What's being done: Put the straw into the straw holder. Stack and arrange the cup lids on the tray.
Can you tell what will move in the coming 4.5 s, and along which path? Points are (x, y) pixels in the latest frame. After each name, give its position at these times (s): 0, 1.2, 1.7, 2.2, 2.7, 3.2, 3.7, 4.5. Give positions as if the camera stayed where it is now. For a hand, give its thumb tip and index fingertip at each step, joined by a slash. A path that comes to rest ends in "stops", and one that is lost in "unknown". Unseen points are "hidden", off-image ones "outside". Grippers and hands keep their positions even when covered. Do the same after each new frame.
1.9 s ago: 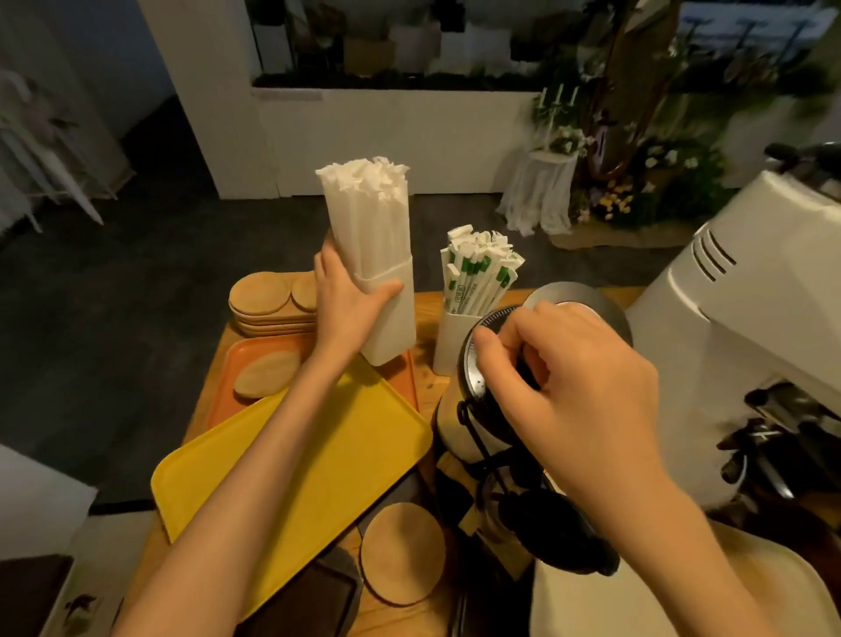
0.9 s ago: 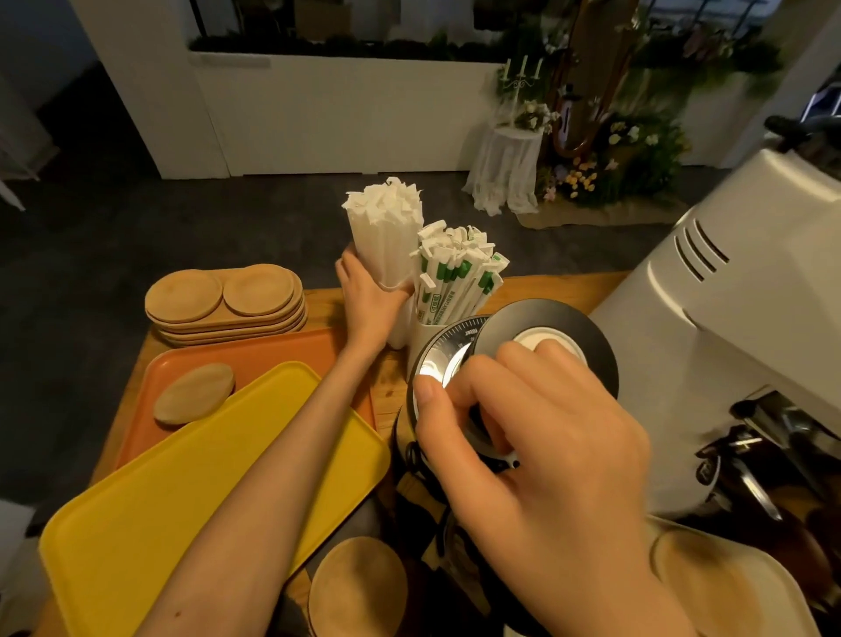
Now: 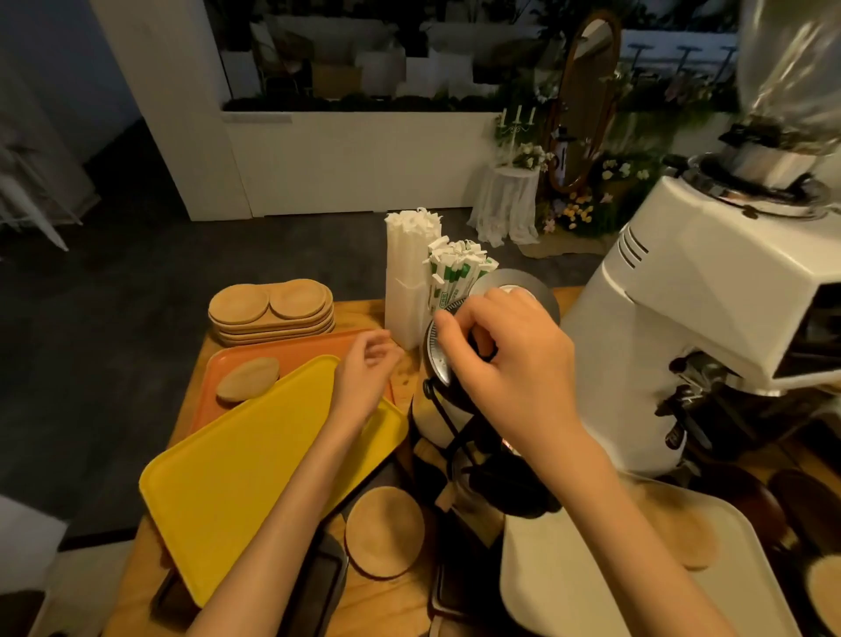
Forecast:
round light wooden coaster: (828, 591) (828, 591) (835, 591) (819, 584) (804, 621) outside outside outside
round light wooden coaster: (677, 528) (677, 528) (677, 528) (677, 528) (677, 528) (677, 528) (668, 523) (608, 594)
left hand: (398, 348)/(393, 335) outside outside outside outside outside outside outside
right hand: (448, 306)/(469, 346) outside outside outside/(818, 546) outside/(799, 542) outside (655, 533)/(674, 473) outside/(602, 528)

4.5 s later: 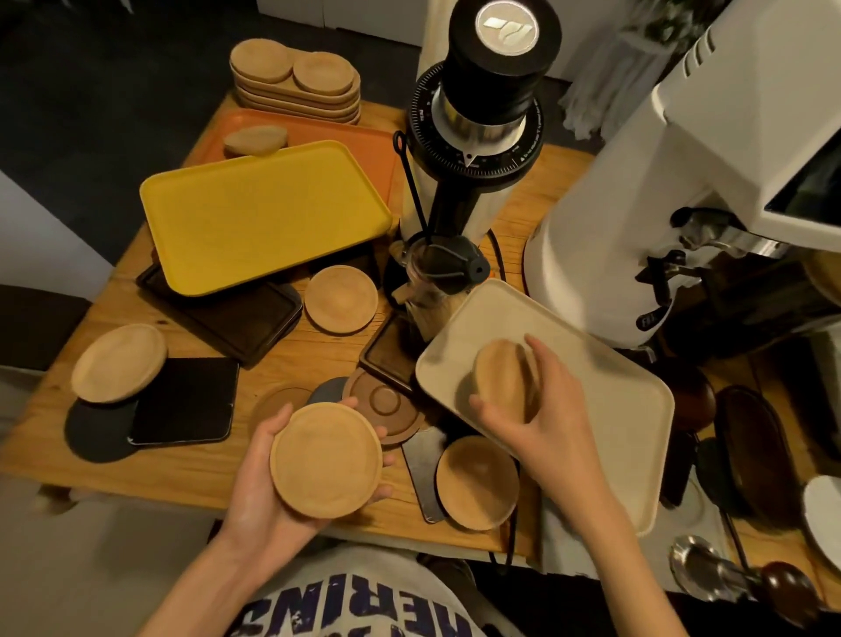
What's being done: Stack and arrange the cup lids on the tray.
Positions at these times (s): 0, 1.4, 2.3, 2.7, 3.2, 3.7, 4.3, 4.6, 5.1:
round light wooden coaster: (326, 460) (261, 438) (144, 443) hidden hidden hidden hidden hidden hidden
round light wooden coaster: (503, 382) (279, 430) (181, 435) hidden hidden hidden hidden hidden hidden
round light wooden coaster: (477, 482) (474, 478) (349, 445) (134, 421) (105, 427) (92, 420) (94, 306) (172, 226) (266, 104)
left hand: (296, 403)/(360, 404) (264, 378)/(321, 397) (151, 381)/(231, 398) (111, 385)/(176, 389) (81, 388)/(161, 395) (70, 383)/(157, 384) outside/(109, 282) (49, 240)/(77, 236) (128, 231)/(145, 252)
right hand: (470, 403)/(523, 333) (421, 497)/(490, 460) (304, 470)/(380, 422) (87, 480)/(146, 376) (58, 501)/(128, 370) (59, 508)/(122, 336) (76, 378)/(140, 254) (147, 289)/(223, 187) (241, 151)/(305, 96)

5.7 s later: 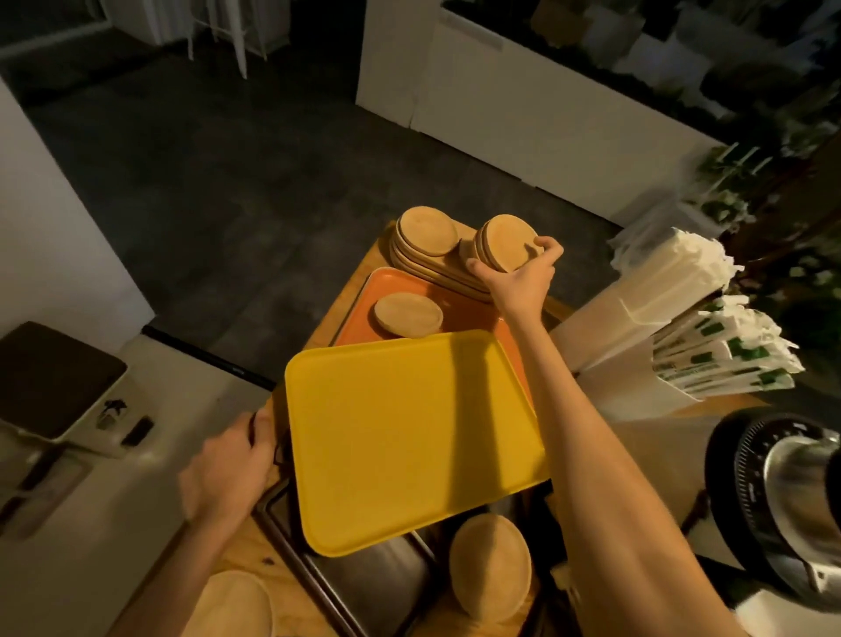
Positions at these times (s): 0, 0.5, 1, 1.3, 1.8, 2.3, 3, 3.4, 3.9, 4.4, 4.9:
round light wooden coaster: (490, 566) (490, 566) (490, 566) (490, 566) (490, 566) (488, 565) (488, 567) outside outside outside outside
round light wooden coaster: (226, 612) (226, 612) (226, 612) (226, 612) (226, 612) (226, 612) (226, 612) (226, 612) (226, 612) (229, 618) (284, 566)
left hand: (260, 412)/(257, 427) (259, 410)/(260, 423) (260, 415)/(259, 423) (254, 418)/(258, 409) (258, 419)/(259, 403) (174, 556)/(181, 527) (137, 600)/(139, 605) outside/(105, 624) outside outside outside
right hand: (469, 256)/(531, 236) (464, 258)/(525, 234) (469, 286)/(538, 254) (465, 340)/(530, 308) (468, 530)/(523, 478) (468, 628)/(526, 564) (445, 618)/(525, 547) outside outside outside outside/(243, 570)

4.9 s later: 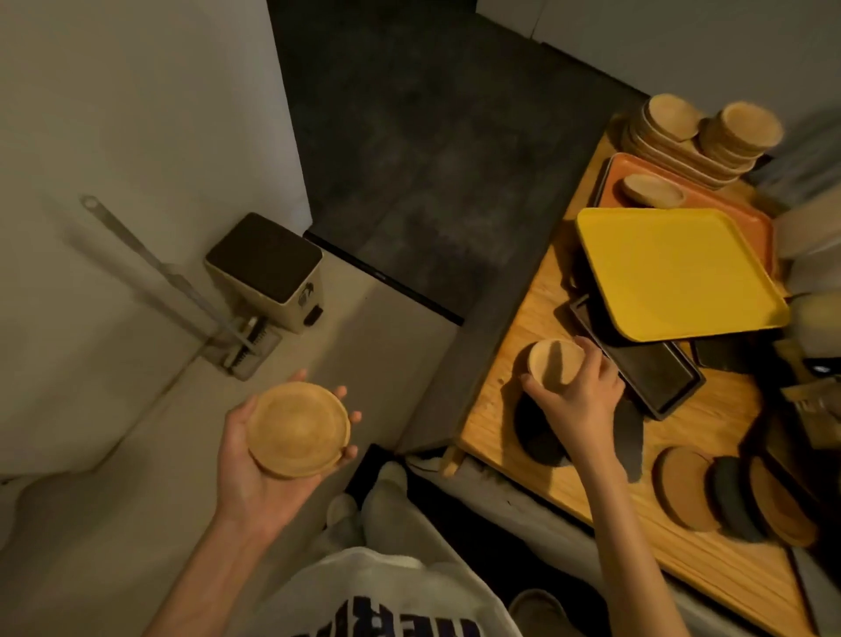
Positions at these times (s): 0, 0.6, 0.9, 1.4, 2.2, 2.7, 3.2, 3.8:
round light wooden coaster: (298, 428) (377, 307) hidden hidden (405, 204) (506, 164) (551, 133) (558, 122)
round light wooden coaster: (559, 365) (388, 310) (376, 309) (288, 271) (408, 217) (498, 180) (540, 154) (547, 146)
round light wooden coaster: (653, 190) (653, 190) (653, 190) (653, 190) (653, 190) (653, 190) (644, 190) (632, 117)
left hand: (265, 388)/(316, 371) (359, 261)/(401, 281) (365, 222)/(402, 234) (274, 216)/(309, 251) (413, 157)/(440, 184) (521, 122)/(541, 151) (574, 95)/(586, 130) (586, 86)/(590, 128)
right hand: (525, 375)/(578, 341) (358, 316)/(396, 242) (349, 305)/(398, 239) (243, 263)/(304, 208) (443, 187)/(479, 178) (630, 166)/(678, 155) (615, 178)/(680, 164) (603, 99)/(654, 98)

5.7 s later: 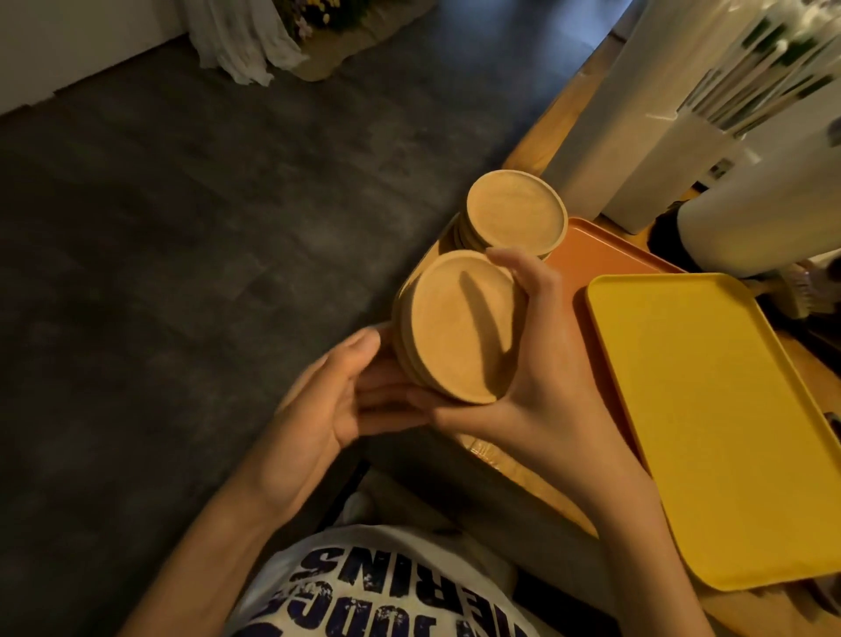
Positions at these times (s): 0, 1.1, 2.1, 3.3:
round light wooden coaster: (467, 326) (465, 291) stops
left hand: (373, 342)/(428, 335) (403, 326)/(409, 281) (381, 278)/(403, 258) (544, 100)/(555, 120)
right hand: (415, 409)/(484, 255) (458, 362)/(525, 269) (581, 343)/(583, 292) (679, 148)/(626, 152)

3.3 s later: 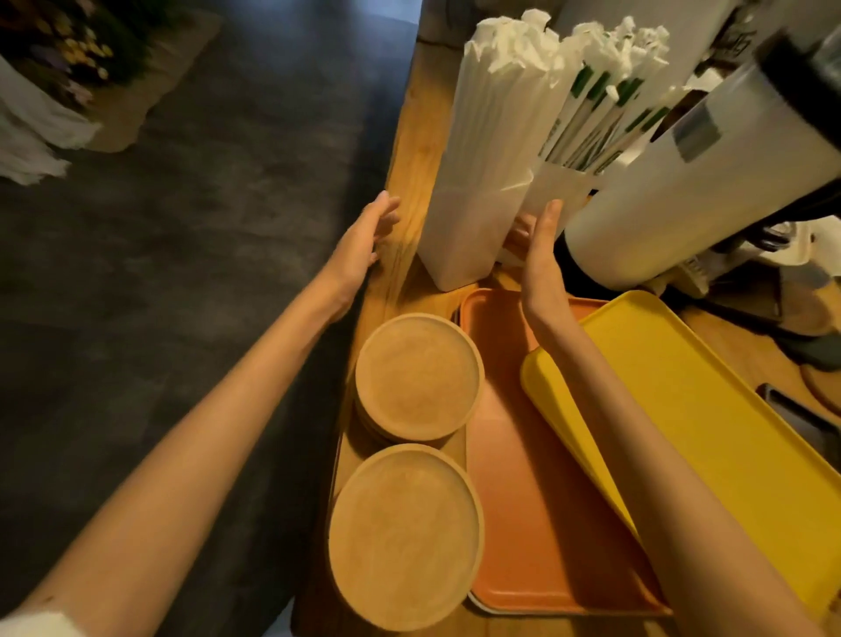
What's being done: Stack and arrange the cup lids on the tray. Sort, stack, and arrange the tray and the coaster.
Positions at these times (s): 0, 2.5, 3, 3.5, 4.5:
white holder of green-printed straws: (578, 144) (522, 133) (491, 120) (450, 102) (519, 234)
left hand: (389, 194)/(408, 199) (374, 201)/(396, 210) unknown
right hand: (549, 205)/(496, 209) (548, 169)/(508, 176) unknown

